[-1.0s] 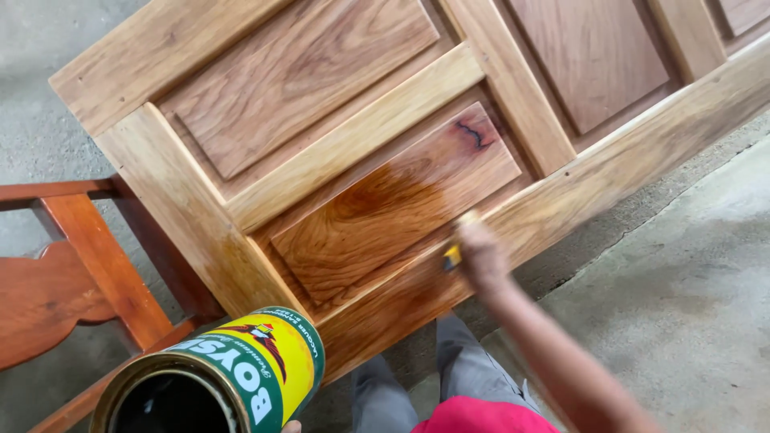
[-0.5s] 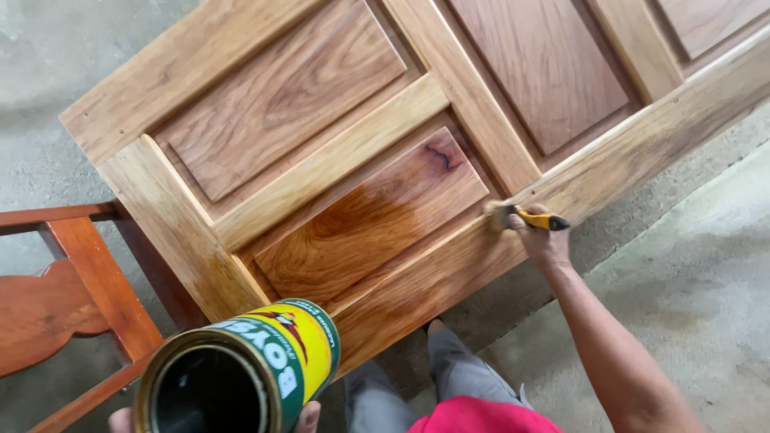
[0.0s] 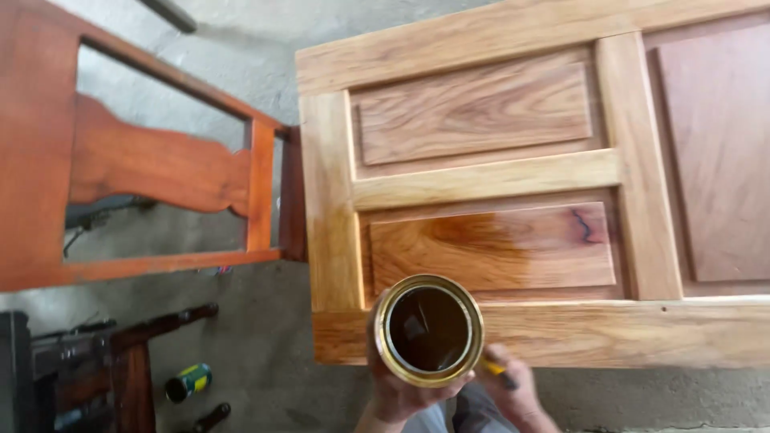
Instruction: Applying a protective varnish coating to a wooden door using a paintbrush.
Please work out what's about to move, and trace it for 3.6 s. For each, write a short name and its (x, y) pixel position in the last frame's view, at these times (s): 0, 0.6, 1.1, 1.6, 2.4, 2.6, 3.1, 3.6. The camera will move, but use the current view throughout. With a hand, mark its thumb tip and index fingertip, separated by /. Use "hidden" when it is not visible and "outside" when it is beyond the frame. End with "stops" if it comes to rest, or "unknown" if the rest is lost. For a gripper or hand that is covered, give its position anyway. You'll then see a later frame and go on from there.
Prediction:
green and yellow varnish can: (427, 330) (373, 299) (360, 308) (357, 294) (374, 281) (382, 280) (392, 287) (436, 314)
yellow-handled paintbrush: (493, 366) (510, 342) (419, 287) (437, 339) (488, 348) (460, 349) (486, 338) (502, 333)
left hand: (476, 389)/(470, 378) (385, 340)/(339, 268) (372, 350)/(335, 277) (373, 328)/(324, 264) (386, 311)/(341, 247) (395, 310)/(348, 248) (406, 316)/(367, 251) (448, 346)/(409, 277)
right hand: (481, 367)/(485, 353) (469, 342)/(480, 326) (383, 302)/(390, 290) (411, 329)/(420, 319) (459, 346)/(446, 316) (436, 347)/(421, 323) (494, 352)/(465, 318) (466, 327)/(472, 316)

